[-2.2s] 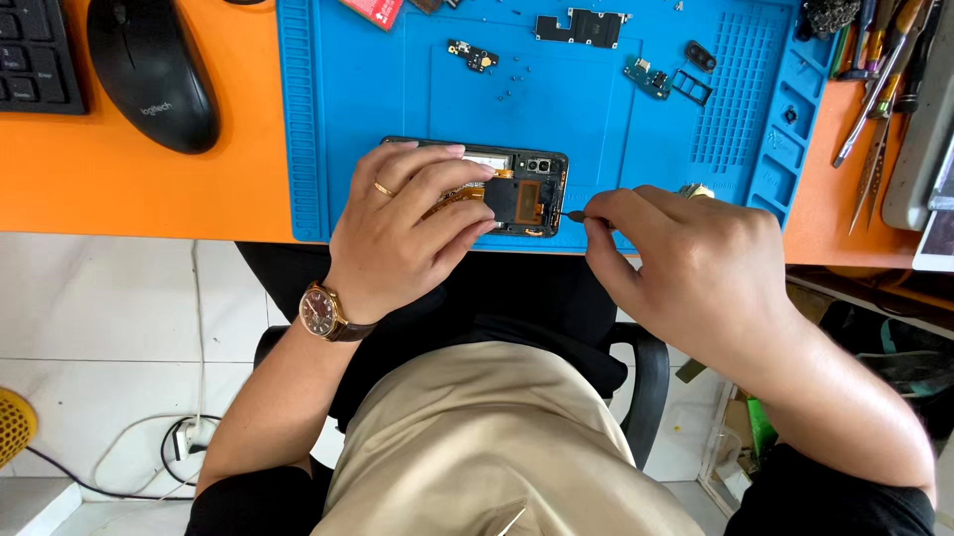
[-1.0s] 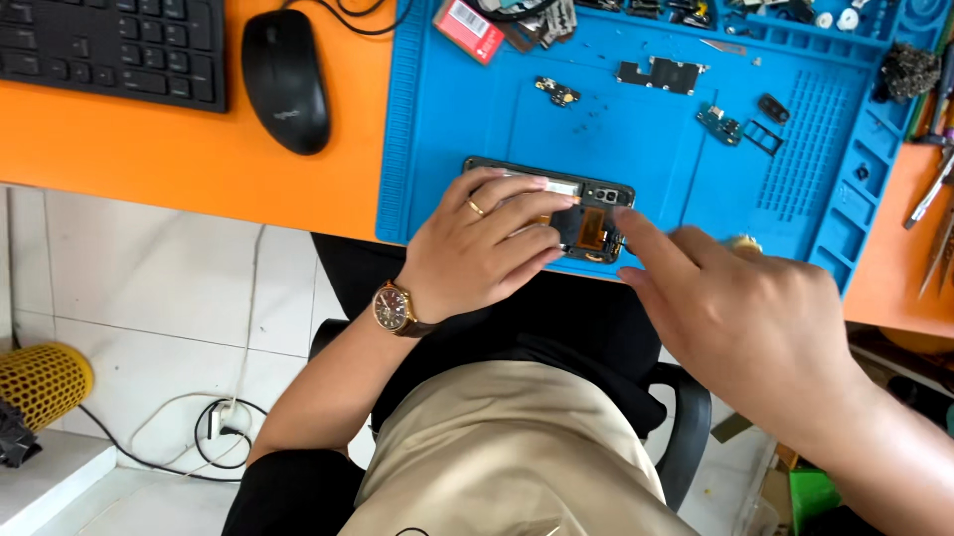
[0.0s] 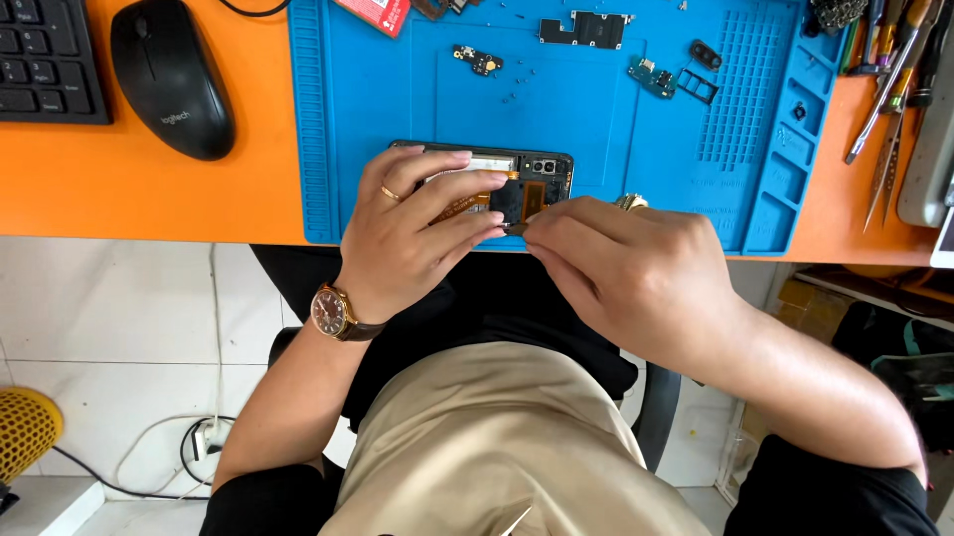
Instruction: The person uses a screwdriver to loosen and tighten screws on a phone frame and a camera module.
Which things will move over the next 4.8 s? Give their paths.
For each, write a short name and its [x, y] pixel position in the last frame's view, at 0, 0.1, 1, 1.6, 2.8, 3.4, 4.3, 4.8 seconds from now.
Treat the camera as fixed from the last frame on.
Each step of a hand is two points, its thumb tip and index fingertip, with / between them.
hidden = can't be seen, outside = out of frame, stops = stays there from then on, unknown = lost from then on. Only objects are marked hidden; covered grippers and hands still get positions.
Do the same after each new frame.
yellow precision screwdriver: [581, 214] [587, 211] [652, 155] [646, 151] [656, 155] [652, 153] [652, 169] [634, 218]
left hand: [508, 225]/[502, 217] [509, 224]/[497, 215] [504, 217]/[495, 206] [501, 216]/[492, 208] [452, 72]/[449, 74] [423, 83]/[467, 78] [560, 166]/[544, 161] [474, 84]/[462, 85]
right hand: [539, 239]/[535, 233] [544, 238]/[539, 230] [605, 159]/[604, 156] [593, 146]/[605, 154] [623, 180]/[600, 154] [611, 161]/[601, 154] [614, 171]/[600, 174] [604, 224]/[596, 227]

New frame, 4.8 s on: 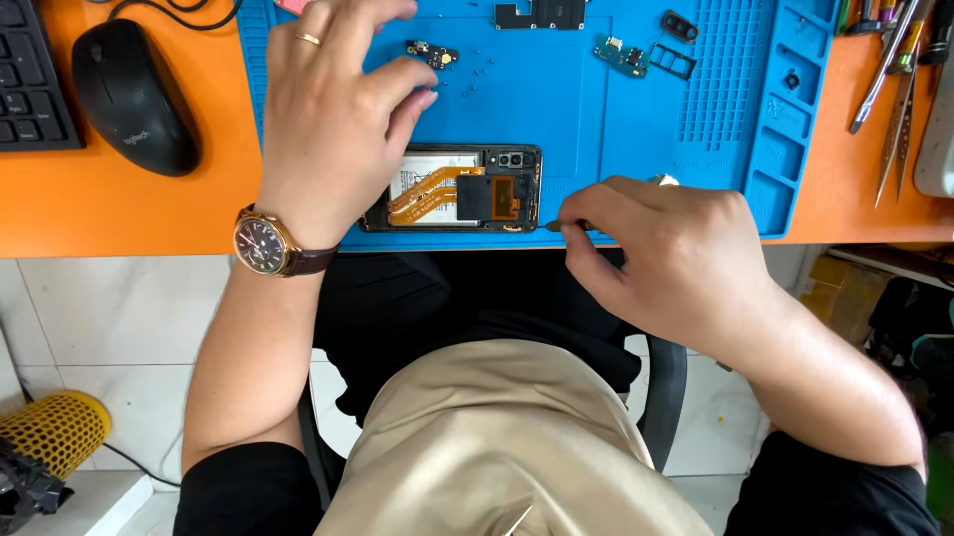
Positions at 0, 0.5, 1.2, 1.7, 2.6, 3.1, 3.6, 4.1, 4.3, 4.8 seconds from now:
opened black smartphone: [450, 189] [450, 189] [450, 189] [450, 189] [461, 184] [544, 142] [480, 150] [498, 161] [469, 165] [469, 165]
yellow precision screwdriver: [605, 208] [600, 217] [610, 215] [674, 173] [694, 171] [735, 148] [734, 149] [714, 147] [700, 132] [573, 78]
left hand: [435, 79]/[422, 81] [420, 78]/[411, 83] [521, 237]/[510, 206] [479, 80]/[469, 84] [471, 210]/[454, 139] [542, 193]/[503, 140] [476, 187]/[434, 118] [447, 199]/[394, 183] [385, 147]/[342, 158] [519, 228]/[506, 154]
right hand: [574, 217]/[567, 220] [555, 229]/[577, 250] [578, 232]/[562, 234] [655, 163]/[650, 169] [704, 150]/[696, 150] [759, 130]/[754, 132] [761, 132]/[758, 132] [695, 141]/[701, 137] [693, 132]/[682, 123] [555, 82]/[562, 69]

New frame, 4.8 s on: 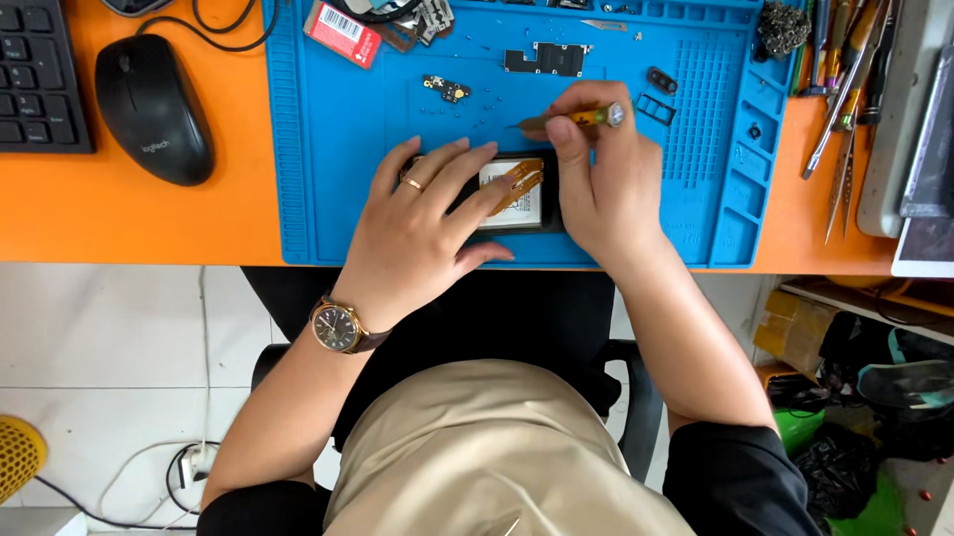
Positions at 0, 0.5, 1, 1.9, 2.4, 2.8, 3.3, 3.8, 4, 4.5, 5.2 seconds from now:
yellow precision screwdriver: [572, 119] [626, 170] [619, 193] [604, 200] [608, 190] [586, 220] [581, 191] [587, 143] [581, 152] [583, 155] [565, 85]
left hand: [514, 250]/[507, 182] [527, 217]/[514, 176] [530, 211]/[535, 189] [528, 194]/[523, 192] [490, 217]/[481, 189] [509, 235]/[490, 191] [515, 236]/[489, 195] [517, 217]/[508, 215] [495, 218]/[486, 204] [506, 227]/[513, 197] [489, 218]/[490, 204]
right hand: [558, 121]/[562, 111] [641, 164]/[622, 156] [629, 192]/[613, 183] [601, 200]/[595, 192] [624, 183]/[613, 179] [576, 216]/[575, 206] [538, 214]/[529, 183] [536, 198]/[526, 172] [547, 191]/[546, 195] [536, 191]/[551, 193] [541, 79]/[550, 70]

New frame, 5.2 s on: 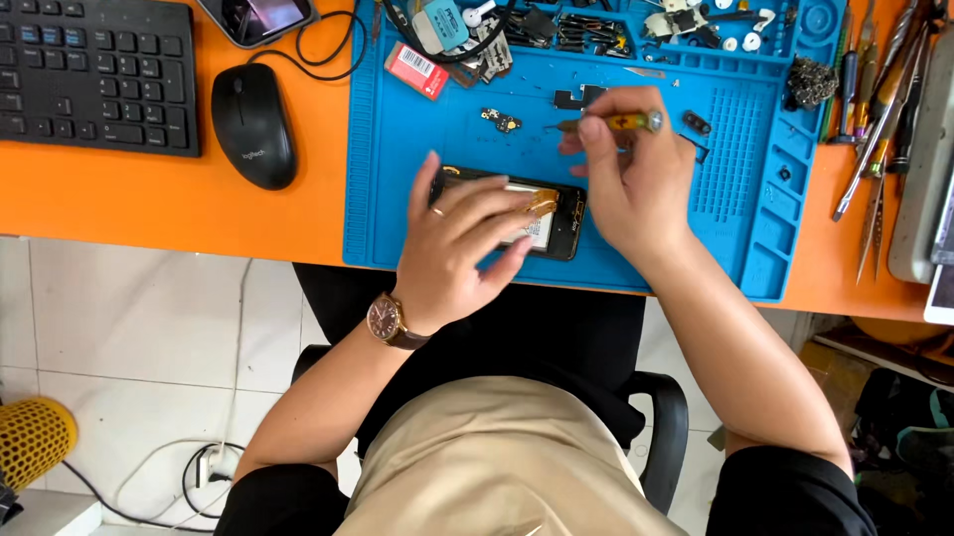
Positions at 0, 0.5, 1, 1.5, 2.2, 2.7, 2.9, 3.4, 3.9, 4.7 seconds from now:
yellow precision screwdriver: [608, 124] [604, 250] [634, 236] [649, 197] [637, 168] [661, 169] [663, 174] [625, 145] [617, 107] [594, 206]
left hand: [532, 235]/[534, 223] [530, 242]/[523, 236] [546, 243]/[540, 212] [551, 250]/[549, 224] [552, 253]/[547, 227] [546, 254]/[545, 227] [546, 253]/[543, 227] [554, 248]/[549, 227] [511, 209]/[507, 190] [529, 227]/[512, 226]
right hand: [587, 118]/[596, 111] [596, 258]/[598, 236] [614, 233]/[624, 220] [634, 190]/[636, 185] [607, 207]/[590, 158] [605, 189]/[678, 201] [604, 192]/[684, 208] [586, 149]/[591, 149] [598, 108]/[605, 102] [587, 209]/[585, 197]

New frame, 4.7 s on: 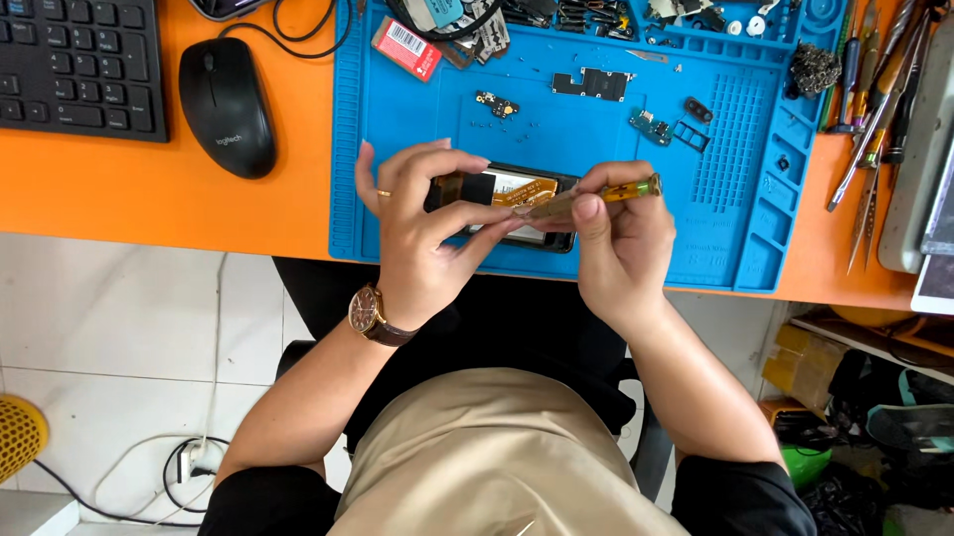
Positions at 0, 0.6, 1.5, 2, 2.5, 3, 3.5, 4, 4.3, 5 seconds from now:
yellow precision screwdriver: [593, 198] [653, 203] [620, 188] [630, 182] [633, 191] [656, 200] [599, 142] [624, 180] [594, 226] [596, 229]
left hand: [523, 219]/[506, 218] [509, 205]/[514, 190] [399, 160]/[417, 148] [405, 178]/[430, 164] [418, 184]/[442, 174] [427, 183]/[452, 176] [436, 180]/[456, 178] [487, 208]/[477, 166] [512, 224]/[507, 203] [513, 226]/[508, 216]
right hand: [586, 201]/[583, 188] [642, 195]/[639, 196] [587, 214]/[585, 208] [571, 209]/[642, 221] [571, 218]/[621, 201] [626, 185]/[636, 181] [574, 138]/[586, 132] [604, 173]/[598, 166] [609, 227]/[602, 215] [602, 228]/[599, 219]

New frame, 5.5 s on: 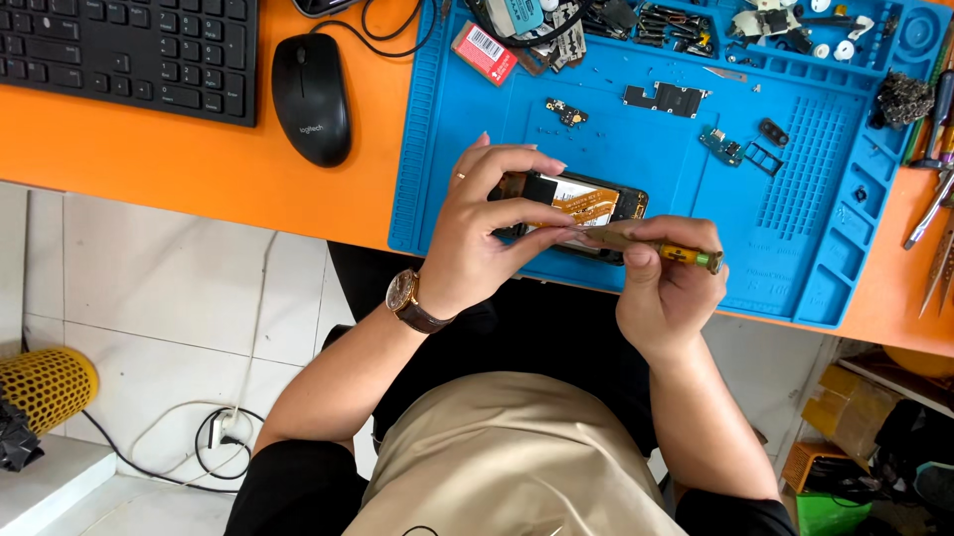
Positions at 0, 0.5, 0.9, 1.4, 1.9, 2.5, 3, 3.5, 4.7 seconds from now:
yellow precision screwdriver: [653, 249] [650, 248] [644, 244] [723, 240] [706, 248] [720, 189] [698, 185] [710, 228] [681, 208]
left hand: [574, 232]/[570, 221] [576, 231]/[571, 223] [577, 229]/[570, 225] [582, 235]/[579, 213] [575, 214]/[581, 205] [564, 215]/[557, 197] [573, 225]/[571, 214] [573, 228]/[579, 219] [576, 234]/[568, 201]
right hand: [653, 248]/[656, 233] [655, 246]/[656, 234] [633, 244]/[641, 231] [721, 231]/[706, 224] [682, 235]/[687, 228] [682, 211]/[681, 216] [659, 210]/[658, 213] [648, 241]/[695, 258] [671, 214]/[677, 191]

